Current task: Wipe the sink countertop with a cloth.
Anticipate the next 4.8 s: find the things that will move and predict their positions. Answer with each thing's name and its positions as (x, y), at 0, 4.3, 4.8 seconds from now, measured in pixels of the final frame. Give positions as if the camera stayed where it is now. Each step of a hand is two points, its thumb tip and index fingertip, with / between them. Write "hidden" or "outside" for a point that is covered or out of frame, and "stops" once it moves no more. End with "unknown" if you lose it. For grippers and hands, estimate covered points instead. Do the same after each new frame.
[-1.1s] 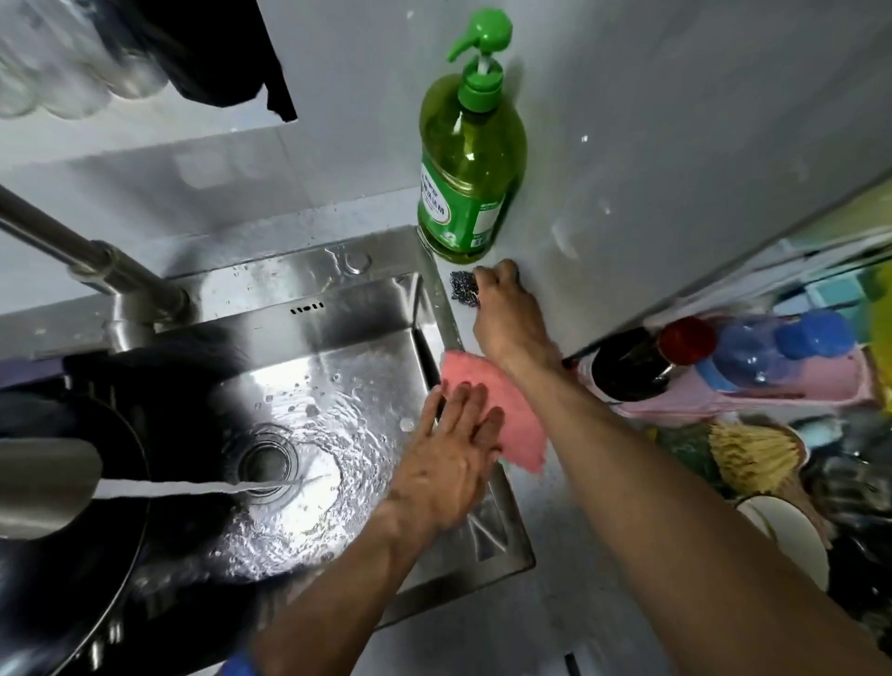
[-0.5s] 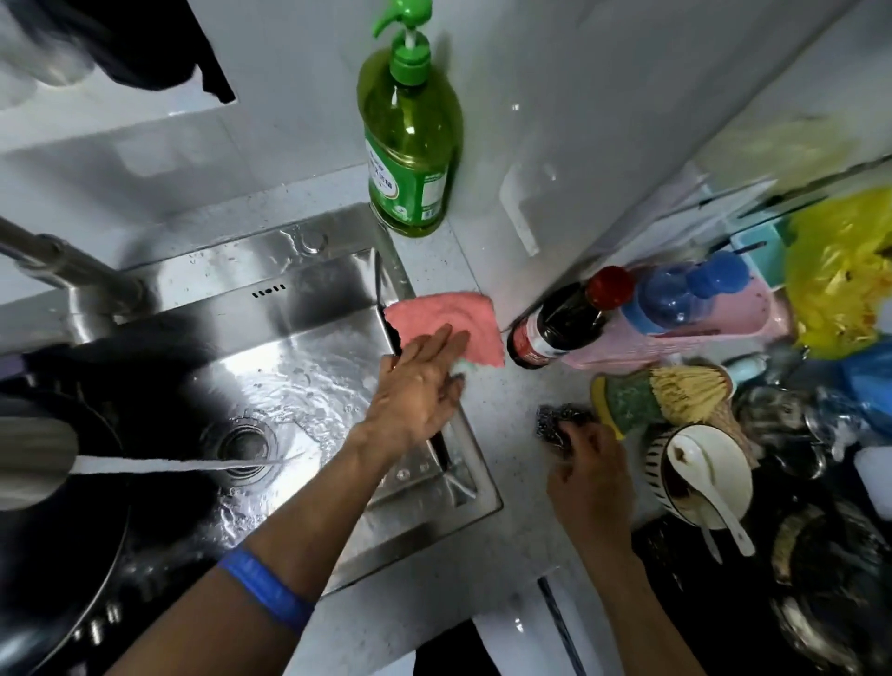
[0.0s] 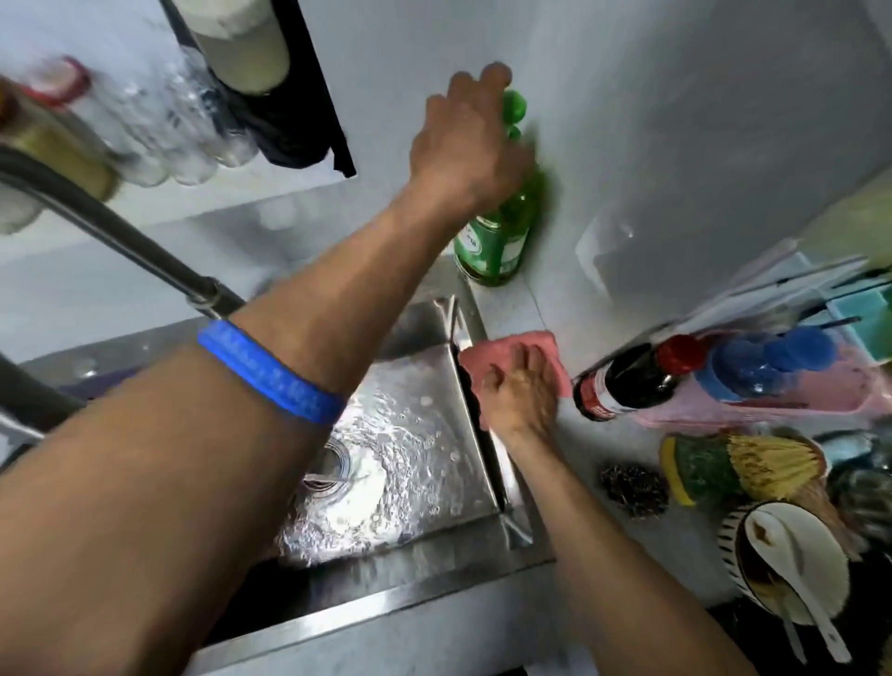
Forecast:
pink and green cloth: (513, 362) (439, 429) (295, 499)
left hand: (520, 136)/(502, 85) (446, 320)/(448, 301) (273, 450)/(291, 432)
right hand: (490, 368)/(515, 351) (427, 393)/(413, 371) (258, 450)/(243, 433)

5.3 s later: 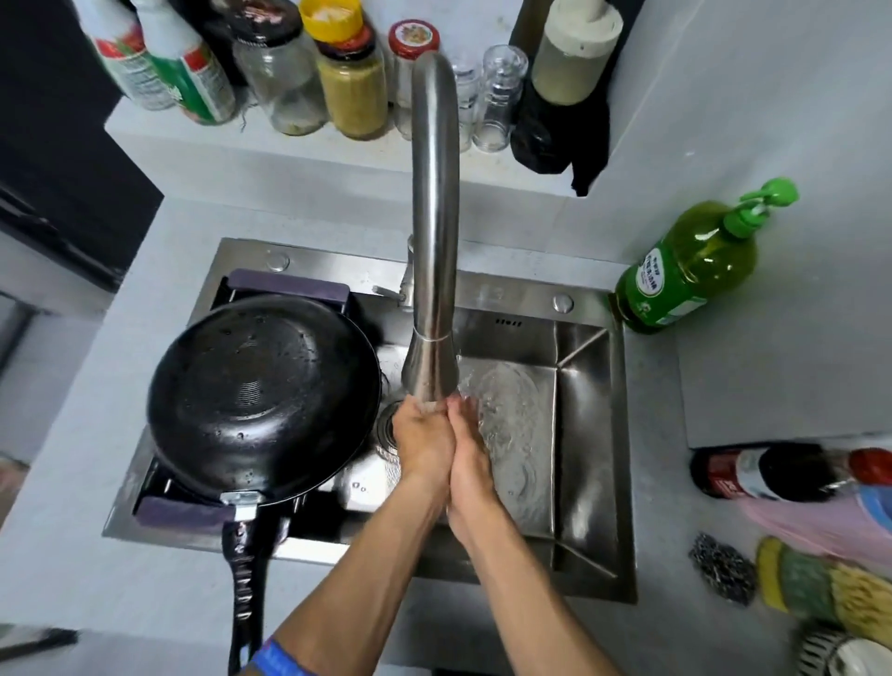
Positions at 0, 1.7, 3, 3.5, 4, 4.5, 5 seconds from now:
pink and green cloth: hidden hidden (429, 428) (444, 454) (508, 426) (597, 466) (629, 450)
left hand: (449, 396)/(450, 403) (416, 408)/(439, 422) (418, 398)/(427, 397) (449, 417)/(465, 418) (513, 414)/(509, 402) (582, 437)/(573, 432) (616, 462)/(606, 443)
right hand: (448, 396)/(430, 403) (420, 406)/(424, 399) (425, 408)/(419, 395) (446, 400)/(441, 419) (535, 411)/(510, 412) (625, 454)/(608, 435) (637, 475)/(650, 438)

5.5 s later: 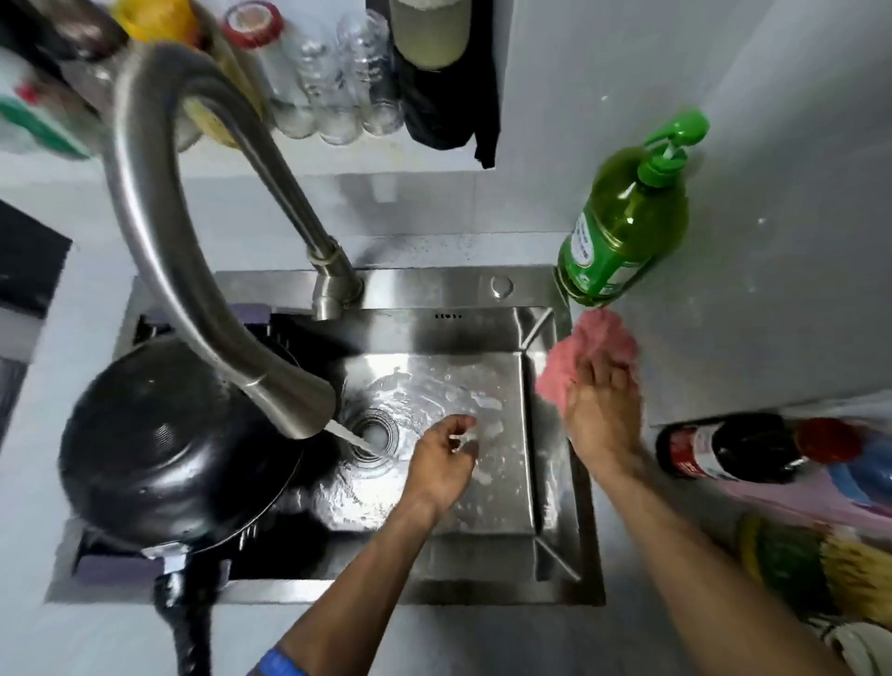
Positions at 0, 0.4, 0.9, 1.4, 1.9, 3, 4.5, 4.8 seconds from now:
pink and green cloth: (585, 355) (432, 243) (479, 281) (260, 632) (134, 552) (61, 301) outside outside
left hand: (473, 443)/(480, 423) (467, 443)/(477, 434) (417, 478)/(431, 464) (234, 487)/(250, 474) (92, 476)/(66, 460) (127, 449)/(119, 388) (406, 580)/(414, 552) (513, 572)/(547, 543)
right hand: (571, 391)/(590, 356) (432, 279)/(427, 267) (512, 316)/(497, 302) (430, 508)/(411, 514) (286, 475)/(281, 469) (141, 311)/(158, 316) (419, 561)/(399, 561) (522, 566)/(563, 466)

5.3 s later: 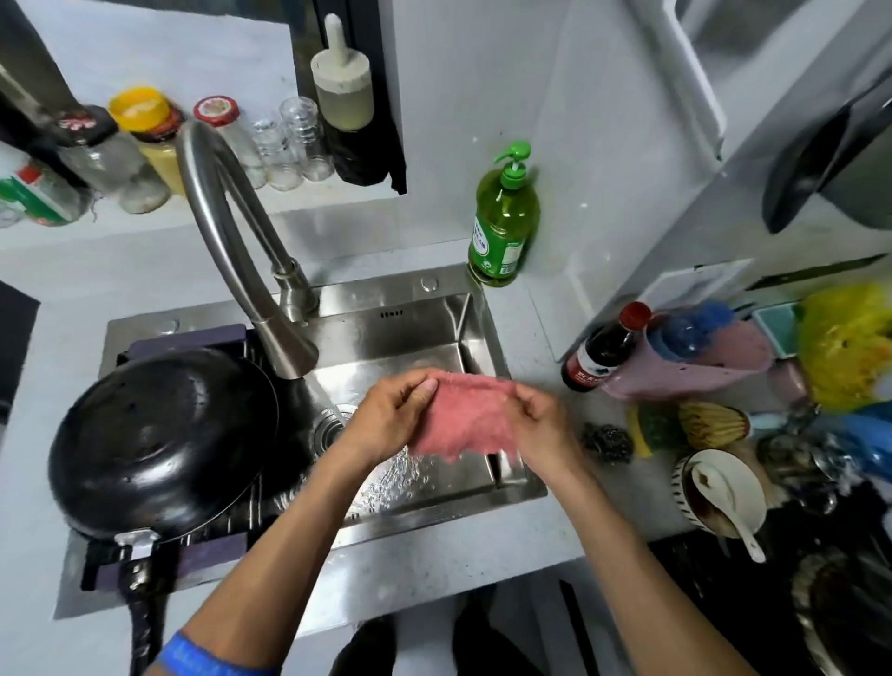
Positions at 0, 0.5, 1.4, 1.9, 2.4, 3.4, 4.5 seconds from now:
pink and green cloth: (467, 414) (453, 410) (528, 323) (521, 320) (519, 314) (502, 322) (502, 322)
steel wool scrubber: (606, 442) (606, 442) (606, 442) (581, 443) (539, 397) (519, 384) (519, 384)
black frying pan: (164, 443) (164, 443) (164, 443) (164, 443) (164, 443) (168, 443) (137, 445)
steel gooseneck faucet with pull-out sprayer: (223, 244) (223, 244) (223, 244) (223, 244) (223, 244) (305, 219) (364, 203)
left hand: (432, 384)/(451, 375) (413, 410)/(427, 376) (515, 333)/(518, 312) (528, 357)/(527, 334) (526, 337)/(530, 307) (168, 571)/(156, 559) (153, 546)/(136, 511)
right hand: (496, 398)/(488, 381) (489, 408)/(500, 375) (541, 364)/(538, 365) (580, 461)/(582, 428) (532, 409)/(544, 405) (270, 338)/(278, 348) (360, 359)/(378, 380)

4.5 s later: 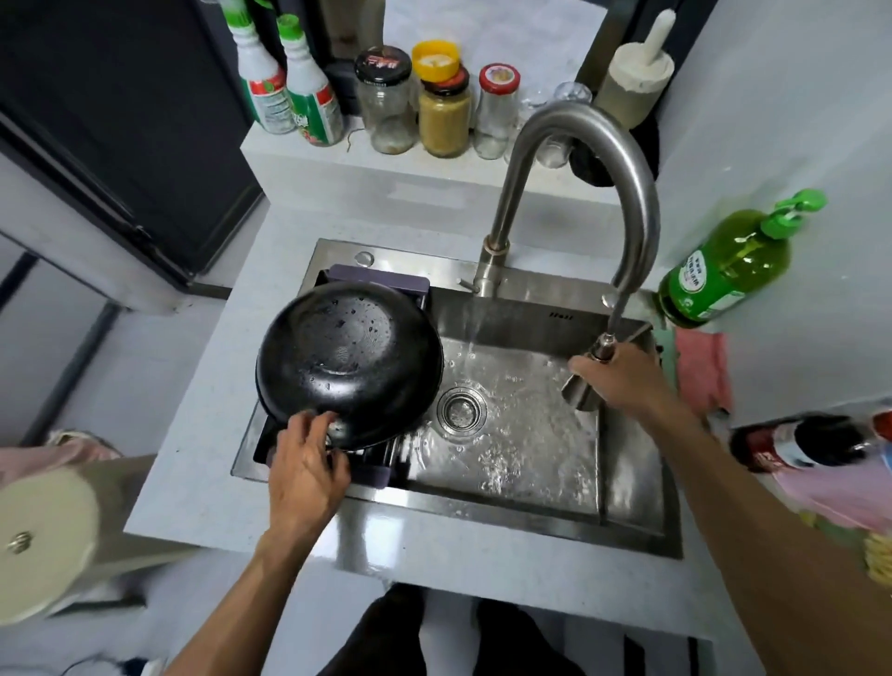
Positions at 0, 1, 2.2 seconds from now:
black frying pan: (348, 362) (352, 338) (352, 338)
steel gooseneck faucet with pull-out sprayer: (630, 209) (528, 222) (537, 214)
left hand: (337, 453)/(331, 418) (409, 352)/(409, 337) (486, 266)/(489, 270)
right hand: (569, 359)/(585, 387) (487, 318)/(508, 347) (464, 306)/(491, 326)

